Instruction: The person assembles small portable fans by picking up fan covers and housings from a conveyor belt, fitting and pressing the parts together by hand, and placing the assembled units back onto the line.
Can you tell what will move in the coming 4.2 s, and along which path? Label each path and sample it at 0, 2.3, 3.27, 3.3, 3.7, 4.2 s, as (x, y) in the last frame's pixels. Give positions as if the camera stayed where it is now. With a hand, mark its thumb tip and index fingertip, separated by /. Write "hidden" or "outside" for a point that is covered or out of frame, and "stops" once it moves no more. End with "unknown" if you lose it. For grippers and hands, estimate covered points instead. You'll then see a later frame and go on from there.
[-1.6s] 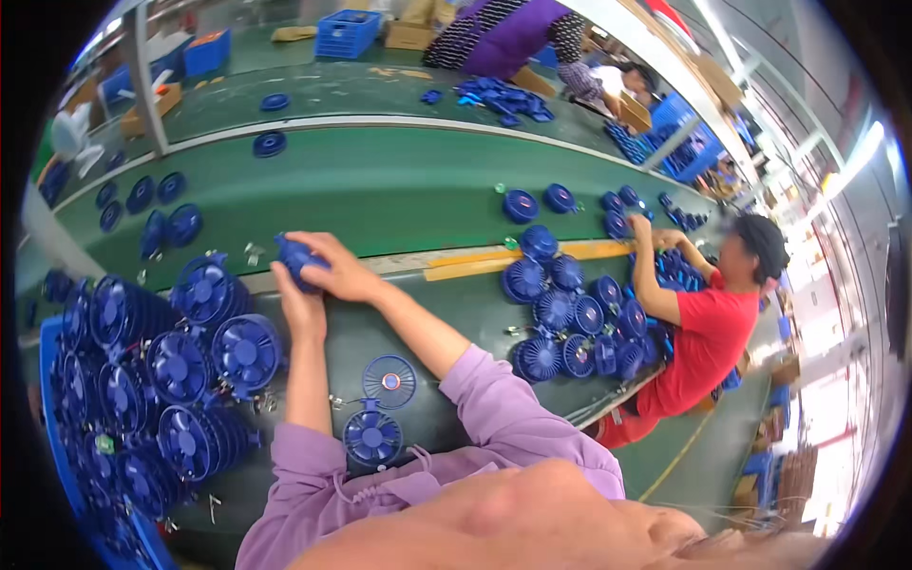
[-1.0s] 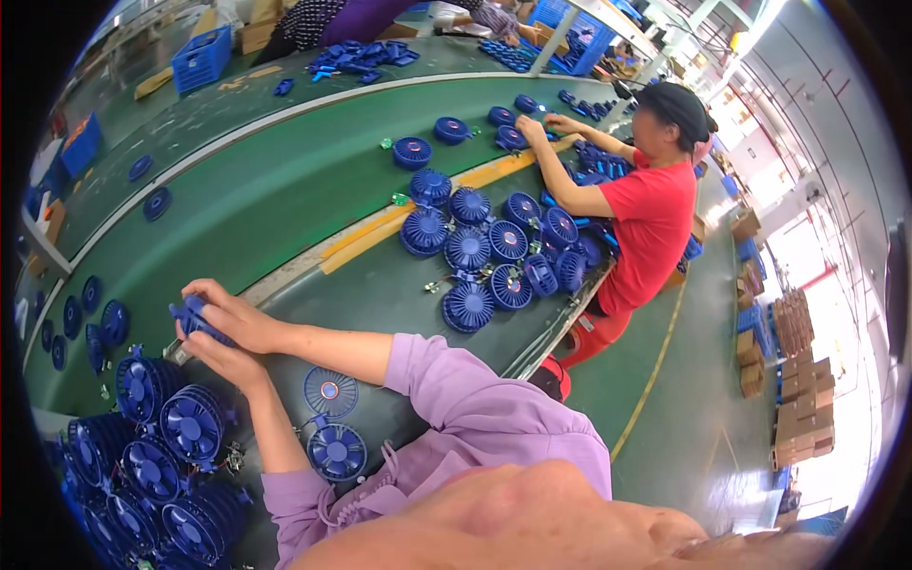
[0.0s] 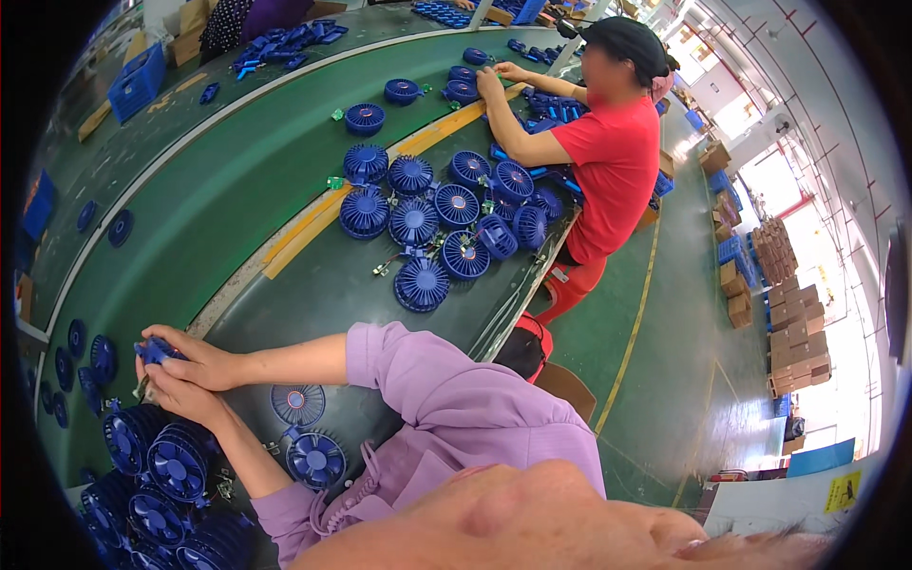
blue fan head with grille: (161, 355) (233, 232) stops
blue fan housing: (88, 388) (88, 388) (88, 388) (88, 388) (155, 301) (187, 338)
round blue fan cover: (120, 228) (120, 228) (132, 274) (135, 280) (147, 303) (182, 333)
left hand: (147, 367)/(146, 348) (213, 344)/(209, 338) (219, 326)/(215, 322) (220, 325)/(215, 320) (199, 328)/(183, 322) (175, 346)/(157, 336)
right hand: (167, 373)/(147, 334) (174, 296)/(167, 305) (113, 285)/(114, 268) (116, 293)/(117, 273) (137, 321)/(123, 294) (186, 313)/(169, 301)

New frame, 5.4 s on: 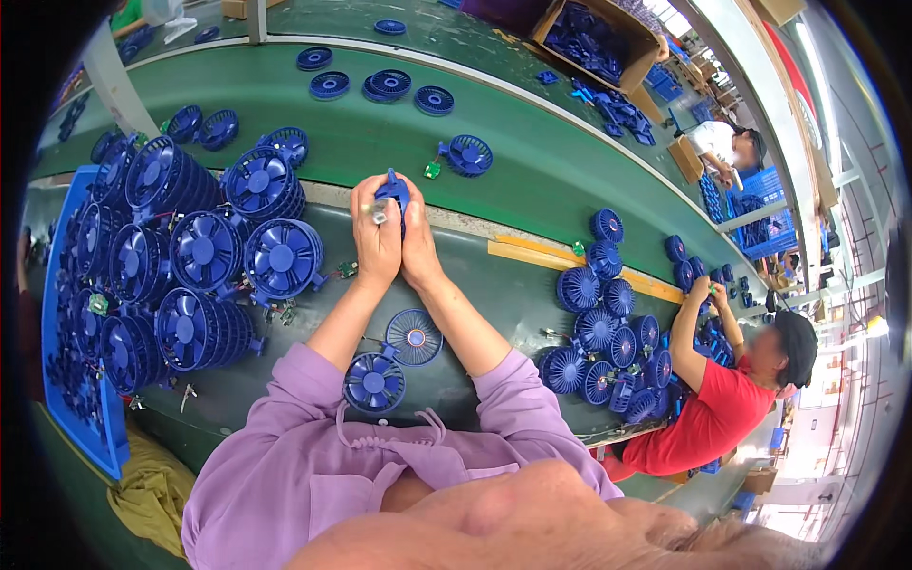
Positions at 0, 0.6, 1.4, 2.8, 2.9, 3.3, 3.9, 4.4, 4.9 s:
blue fan housing: (389, 202) (628, 231) stops
round blue fan cover: (399, 202) (629, 230) stops
blue fan housing: (469, 154) (469, 154) (389, 200) (409, 189) (414, 191) (484, 172) (588, 222) stops
round blue fan cover: (433, 100) (433, 100) (465, 109) (417, 190) (421, 191) (487, 169) (591, 221) stops
blue fan housing: (285, 147) (285, 147) (285, 147) (285, 147) (285, 147) (285, 147) (404, 152) (393, 158) (382, 171)
round blue fan cover: (314, 58) (314, 58) (314, 58) (314, 58) (314, 58) (314, 58) (314, 58) (395, 58) (411, 93)
round blue fan cover: (329, 85) (329, 85) (329, 85) (329, 85) (329, 85) (329, 85) (329, 85) (395, 94) (432, 102)
round blue fan cover: (390, 83) (390, 83) (390, 83) (390, 83) (390, 83) (390, 83) (490, 109) (465, 107) (439, 106)
round blue fan cover: (379, 90) (379, 90) (379, 90) (379, 90) (379, 90) (379, 90) (483, 113) (460, 110) (438, 108)
left hand: (391, 199)/(385, 176) (411, 218)/(412, 203) (366, 187)/(384, 177) (388, 191)/(382, 171) (399, 198)/(388, 173) (418, 215)/(408, 177) (413, 229)/(415, 197) (415, 228)/(412, 217) (410, 221)/(406, 213)
right hand: (412, 200)/(399, 174) (491, 195)/(506, 172) (452, 119)/(471, 100) (398, 196)/(386, 170) (407, 189)/(379, 174) (473, 176)/(490, 162) (472, 129)/(496, 106) (416, 83)/(434, 65) (442, 124)/(460, 97)

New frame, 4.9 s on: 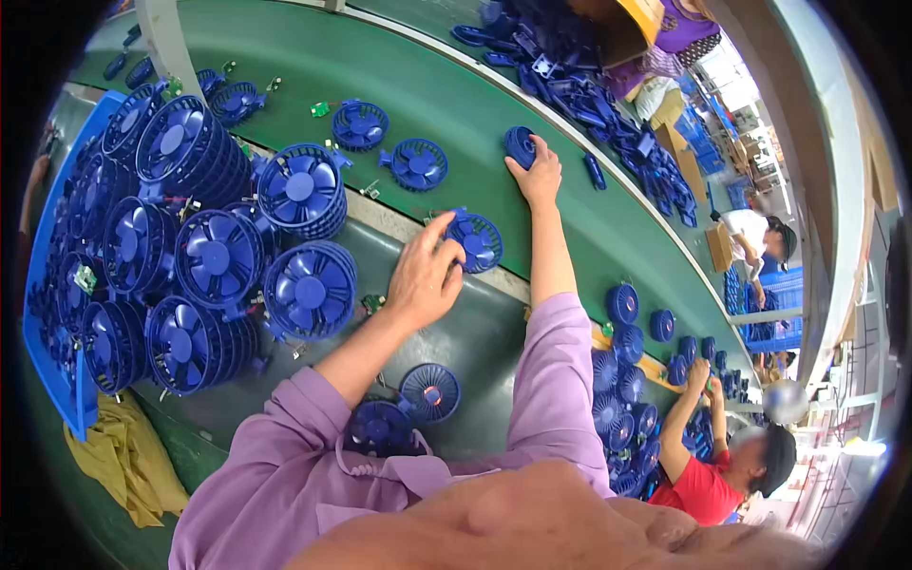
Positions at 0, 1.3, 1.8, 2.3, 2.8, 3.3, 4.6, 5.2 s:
blue fan housing: (472, 242) (462, 278) (473, 285) (575, 286) (644, 353) stops
round blue fan cover: (520, 145) (481, 282) (489, 293) (582, 290) (647, 352) stops
blue fan housing: (418, 164) (418, 164) (418, 164) (418, 164) (531, 261) (540, 291) (598, 363) (598, 363)
round blue fan cover: (520, 147) (503, 327) (503, 327) (503, 327) (498, 324) (544, 275) (602, 365) (602, 365)
blue fan housing: (359, 125) (359, 125) (359, 125) (359, 125) (359, 125) (359, 125) (512, 224) (487, 253)
round blue fan cover: (520, 148) hidden hidden hidden hidden (484, 317) (484, 317) (532, 287)
round blue fan cover: (519, 151) hidden hidden hidden hidden (511, 348) stops
left hand: (457, 267)/(456, 257) (450, 225)/(470, 229) (430, 226)/(444, 208) (500, 245)/(494, 210) (503, 221)/(494, 209) (502, 220)/(504, 220) (499, 203)/(479, 176) (497, 198)/(484, 188)
right hand: (507, 160)/(533, 137) (483, 271)/(518, 230) (450, 285)/(482, 227) (541, 252)/(568, 236) (482, 337)/(505, 301) (535, 261)/(557, 240) (519, 293)/(553, 264) (550, 293)/(540, 255)

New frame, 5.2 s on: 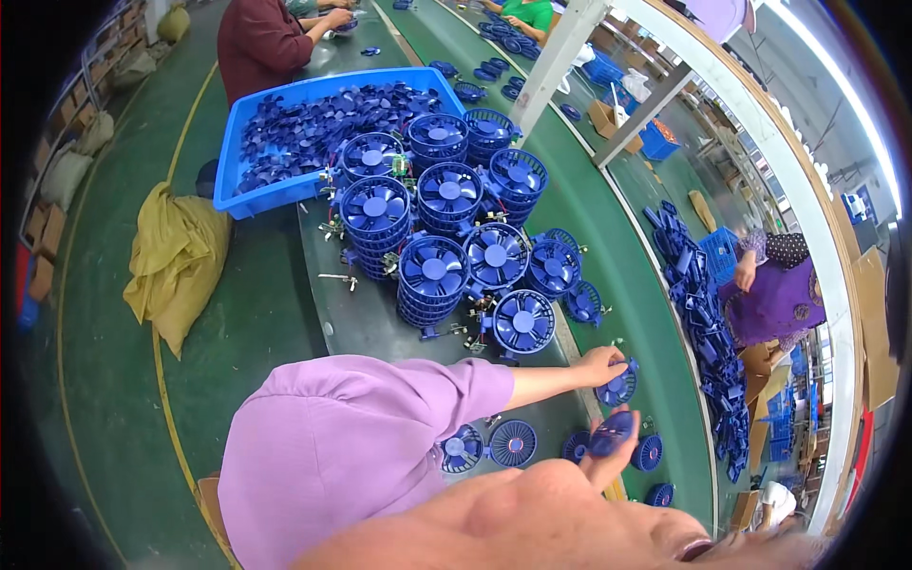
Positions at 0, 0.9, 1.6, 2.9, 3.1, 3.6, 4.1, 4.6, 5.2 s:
blue fan housing: (616, 382) (596, 386) (610, 383) (676, 488) stops
round blue fan cover: (613, 432) (600, 392) (614, 388) (675, 489) stops
blue fan housing: (581, 301) (581, 301) (581, 301) (626, 386) (623, 393) (628, 414) (636, 398) (641, 409) (689, 470)
round blue fan cover: (577, 446) (577, 446) (577, 446) (578, 446) (588, 448) (626, 419) (628, 400) (635, 412) (689, 469)
blue fan housing: (609, 247) (609, 247) (609, 247) (609, 247) (609, 247) (609, 247) (609, 247) (609, 247) (622, 387)
left hand: (625, 367)/(620, 357) (612, 371)/(616, 367) (616, 380)/(624, 366) (615, 375)/(628, 359) (615, 371)/(615, 364) (613, 373)/(620, 389) (613, 379)/(624, 371) (615, 419)/(636, 396) (615, 374)/(626, 359)
right hand: (626, 437)/(632, 414) (584, 398)/(616, 377) (604, 401)/(626, 381) (555, 448)/(596, 440) (565, 448)/(594, 439) (617, 415)/(638, 411) (601, 409)/(623, 390) (627, 416)/(611, 389) (492, 460)/(534, 426)

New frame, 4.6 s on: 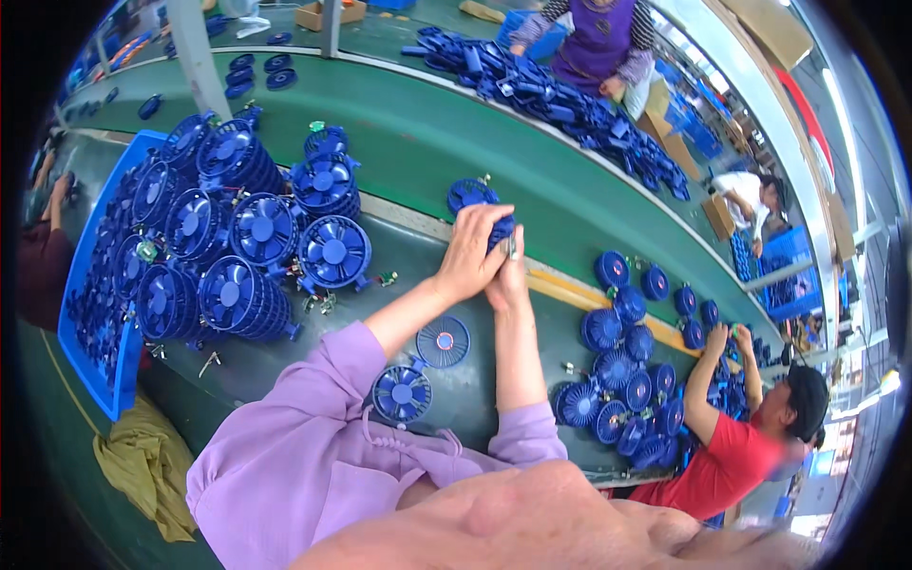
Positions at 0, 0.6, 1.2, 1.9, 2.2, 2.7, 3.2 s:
blue fan housing: (499, 232) (614, 248) stops
round blue fan cover: (504, 234) (615, 246) stops
blue fan housing: (470, 198) (496, 206) (483, 240) (461, 236) (504, 225) (611, 259) (611, 259)
round blue fan cover: (442, 341) (442, 341) (488, 242) (467, 238) (508, 223) (613, 258) (613, 258)
blue fan housing: (402, 393) (402, 393) (402, 393) (402, 393) (402, 393) (402, 390) (428, 308)
left hand: (510, 244)/(508, 209) (487, 198)/(486, 177) (469, 208)/(482, 217) (455, 220)/(458, 200) (458, 273)/(456, 239) (392, 375)/(389, 360) (411, 290)/(407, 282)
right hand: (524, 228)/(490, 217) (447, 370)/(447, 313) (469, 269)/(516, 222) (463, 257)/(482, 221) (495, 238)/(528, 211) (591, 495)/(575, 493) (622, 542)/(606, 545)

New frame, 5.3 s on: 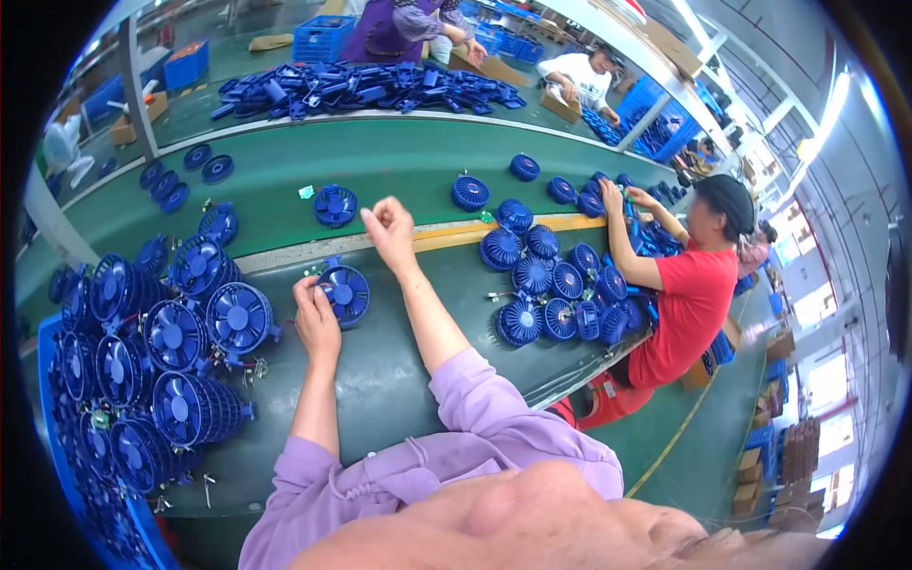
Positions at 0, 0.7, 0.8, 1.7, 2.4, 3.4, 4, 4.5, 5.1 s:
blue fan housing: (342, 295) (334, 301) (333, 301) (335, 293) (348, 298) (368, 305) (381, 312) stops
blue fan housing: (335, 205) (335, 205) (335, 205) (335, 205) (400, 191) (322, 229) (330, 252) (328, 264) (197, 244)
left hand: (316, 289)/(312, 277) (312, 293)/(309, 282) (311, 293)/(308, 281) (313, 285)/(308, 275) (325, 292)/(322, 281) (360, 289)/(355, 283) (372, 296)/(368, 289) stops
right hand: (363, 211)/(372, 218) (347, 232)/(358, 237) (344, 232)/(355, 237) (329, 235)/(327, 229) (380, 207)/(395, 175) (313, 258)/(303, 220) (320, 285)/(302, 243) (324, 296)/(284, 251) (190, 298)/(154, 241)

